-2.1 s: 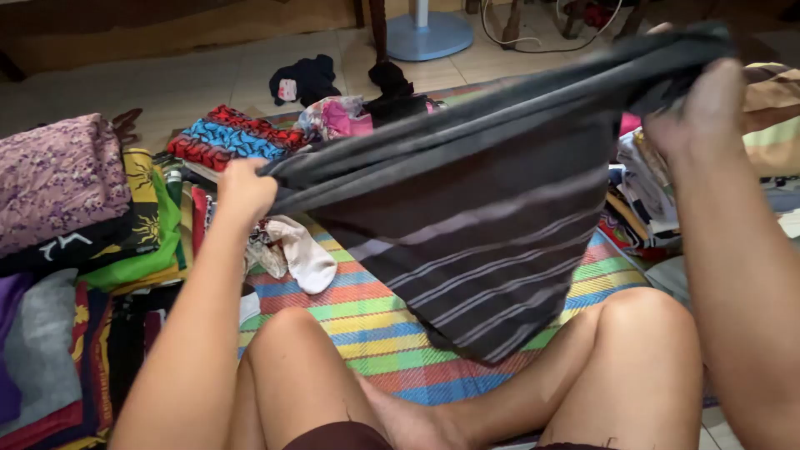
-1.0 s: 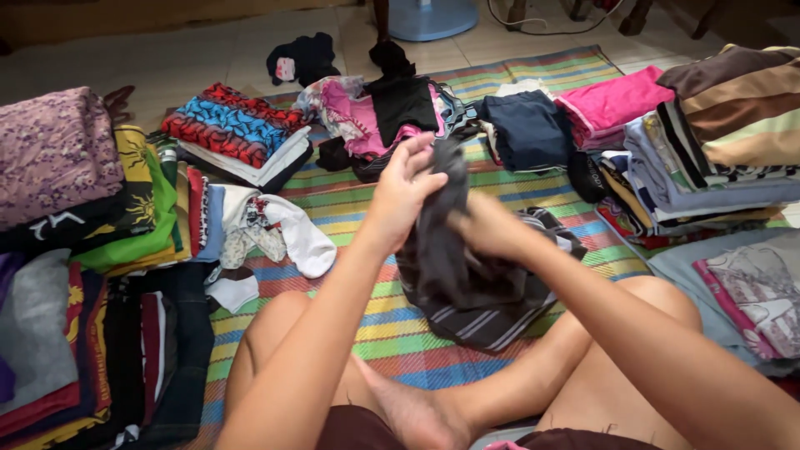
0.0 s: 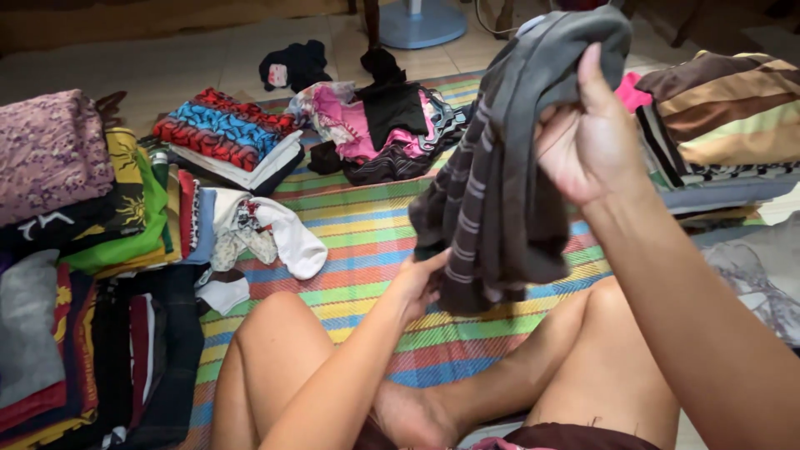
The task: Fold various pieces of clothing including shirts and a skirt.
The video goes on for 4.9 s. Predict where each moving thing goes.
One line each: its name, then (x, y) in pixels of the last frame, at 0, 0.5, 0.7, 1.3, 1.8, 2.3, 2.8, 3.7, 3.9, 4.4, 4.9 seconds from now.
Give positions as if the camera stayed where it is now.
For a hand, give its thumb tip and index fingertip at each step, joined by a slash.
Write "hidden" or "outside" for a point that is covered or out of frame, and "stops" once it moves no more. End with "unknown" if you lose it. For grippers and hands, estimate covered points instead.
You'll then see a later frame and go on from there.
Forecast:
dark gray striped shirt: (500, 175) (473, 189) (430, 217) (412, 201) (416, 237) (418, 214) (407, 231) (421, 221) (421, 221) (417, 213) (419, 239)
left hand: (448, 251)/(447, 250) (356, 213)/(365, 214) (251, 182)/(240, 171) (235, 49)/(196, 33) (414, 356)/(395, 324) (346, 209)/(343, 217) (348, 301)/(327, 277) (291, 243)/(289, 239) (334, 266)/(328, 256) (291, 233)/(283, 238) (292, 333)/(300, 300)
right hand: (603, 47)/(555, 61) (642, 52)/(573, 41) (622, 137)/(583, 156) (661, 91)/(651, 95) (490, 305)/(526, 301) (595, 211)/(584, 218) (454, 314)/(450, 291) (634, 218)/(628, 203) (607, 218)/(608, 221) (605, 220)/(602, 239) (589, 289)/(575, 293)

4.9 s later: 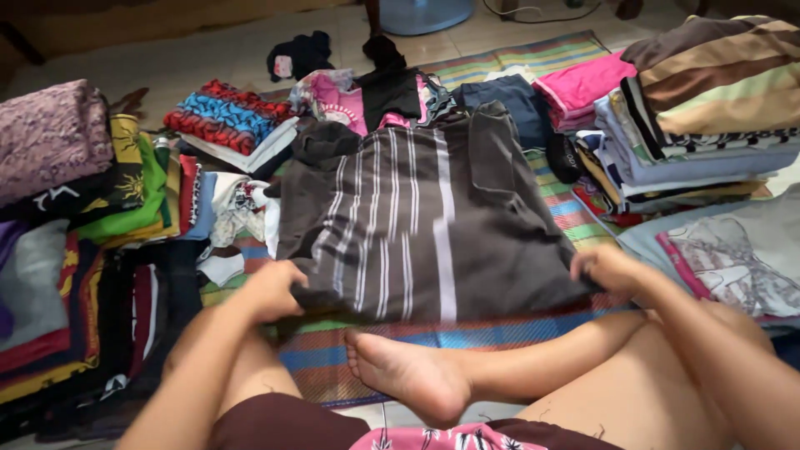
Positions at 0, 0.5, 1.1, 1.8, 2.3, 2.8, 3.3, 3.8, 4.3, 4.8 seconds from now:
dark gray striped shirt: (415, 225) (427, 225) (426, 240) (438, 229) (438, 227) (443, 248) (421, 239) (412, 222) (413, 236) (404, 213)
left hand: (293, 314)/(302, 284) (338, 331)/(345, 304) (315, 265)/(311, 260) (372, 241)/(362, 236) (316, 210)/(321, 215) (264, 256)/(238, 252) (370, 348)/(347, 323) (300, 260)/(299, 254) (278, 311)/(295, 299) (271, 219)/(266, 230)
right hand: (588, 273)/(574, 277) (619, 281)/(615, 277) (341, 320)/(338, 293) (393, 223)/(377, 242) (387, 213)/(375, 229) (395, 286)/(392, 282) (533, 339)/(530, 308) (531, 284)/(538, 279) (618, 300)/(604, 298) (545, 229)/(551, 230)

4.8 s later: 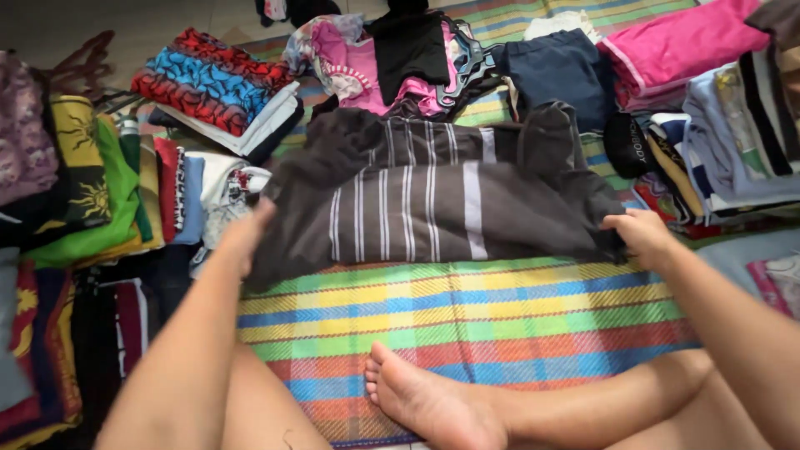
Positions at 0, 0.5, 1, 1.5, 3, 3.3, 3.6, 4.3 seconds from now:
dark gray striped shirt: (431, 200) (437, 194) (437, 247) (431, 251) (434, 268) (438, 268) (436, 275) (440, 258)
left hand: (270, 205)/(265, 215) (214, 196)/(215, 199) (241, 320)/(228, 310) (252, 312)/(254, 309) (350, 245)/(349, 223) (400, 282)/(387, 238) (372, 217)/(359, 194) (284, 134)/(277, 136)
right hand: (602, 224)/(608, 224) (669, 164)/(655, 164) (640, 306)/(651, 309) (619, 275)/(614, 279) (526, 263)/(553, 254) (630, 243)/(630, 233) (608, 215)/(618, 213) (639, 133)/(641, 128)

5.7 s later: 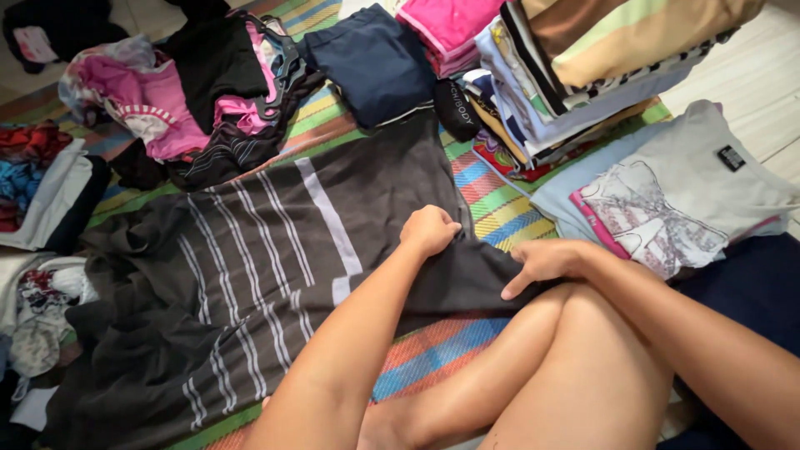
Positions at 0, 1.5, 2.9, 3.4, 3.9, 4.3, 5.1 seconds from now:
dark gray striped shirt: (269, 275) (291, 243) (313, 268) (318, 279) (313, 285) (315, 297) (301, 293)
left hand: (458, 224)/(449, 227) (425, 114)/(425, 111) (386, 300)/(373, 278) (267, 330)/(256, 317) (94, 441)/(37, 446) outside/(59, 449) (107, 357)/(107, 347)
right hand: (508, 300)/(529, 284) (480, 252)/(485, 245) (511, 210)/(518, 213) (495, 256)/(495, 237) (400, 367)/(390, 350) (411, 357)/(414, 351) (177, 340)/(166, 328)

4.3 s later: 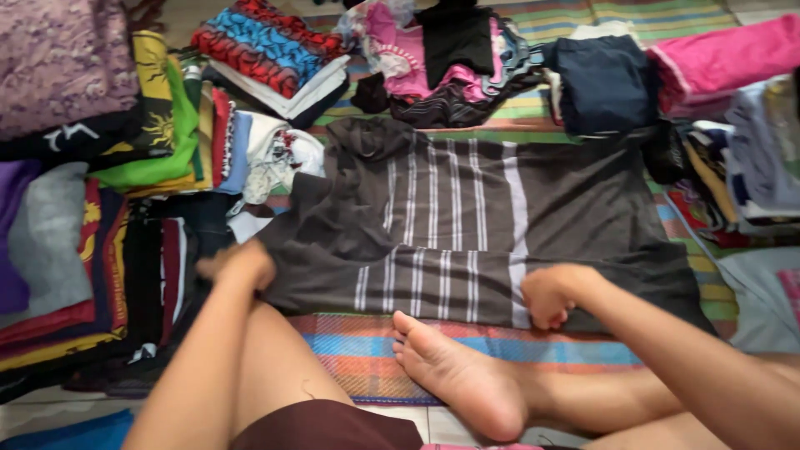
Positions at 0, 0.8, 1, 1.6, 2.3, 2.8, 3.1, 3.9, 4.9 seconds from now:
dark gray striped shirt: (475, 238) (468, 229) (471, 226) (478, 230) (472, 232) (470, 236) (471, 230) (458, 226) (460, 251)
left hand: (263, 281)/(253, 264) (313, 214)/(313, 208) (309, 273)/(317, 263) (350, 147)/(326, 137) (317, 118)/(322, 126) (321, 177)/(314, 177) (307, 170)/(300, 160) (346, 141)/(322, 123) (298, 177)/(287, 191)
right hand: (537, 320)/(539, 319) (370, 221)/(369, 208) (388, 268)/(365, 262) (555, 158)/(557, 138) (579, 163)/(586, 142) (585, 168)/(593, 153) (585, 168)/(596, 153) (582, 158)/(594, 152) (630, 222)/(640, 236)

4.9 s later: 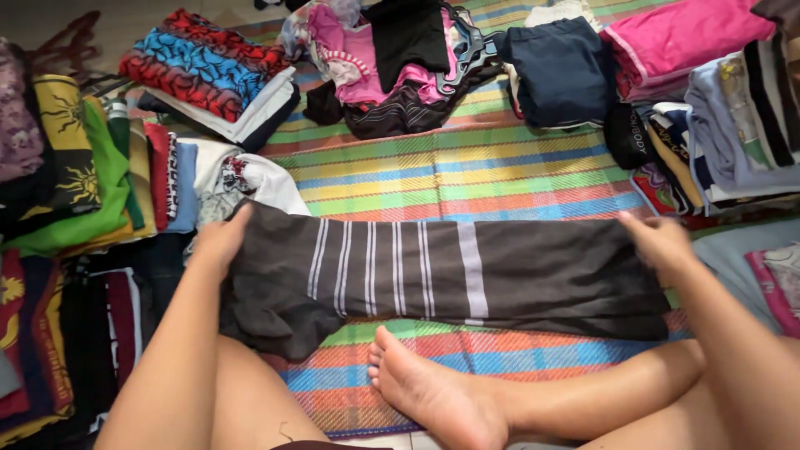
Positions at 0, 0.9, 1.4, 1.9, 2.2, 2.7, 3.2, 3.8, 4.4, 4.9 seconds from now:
dark gray striped shirt: (438, 273) (440, 249) (447, 257) (449, 264) (457, 255) (441, 259) (446, 259) (453, 247) stops
left hand: (246, 212)/(238, 227) (265, 187)/(257, 174) (254, 211)/(233, 192) (266, 261)/(232, 242) (277, 289)/(256, 273) (278, 265)/(257, 244) (271, 231)/(267, 258) (251, 289)/(239, 289) (248, 302)/(236, 296) (269, 186)/(265, 203)
right hand: (620, 218)/(631, 231) (526, 202)/(556, 180) (586, 225)/(614, 206) (648, 225)/(667, 223) (429, 267)/(427, 247) (318, 299)/(311, 259) (368, 228)/(359, 224) (372, 226)/(394, 209) (381, 237)/(397, 210) (381, 228)/(388, 215)

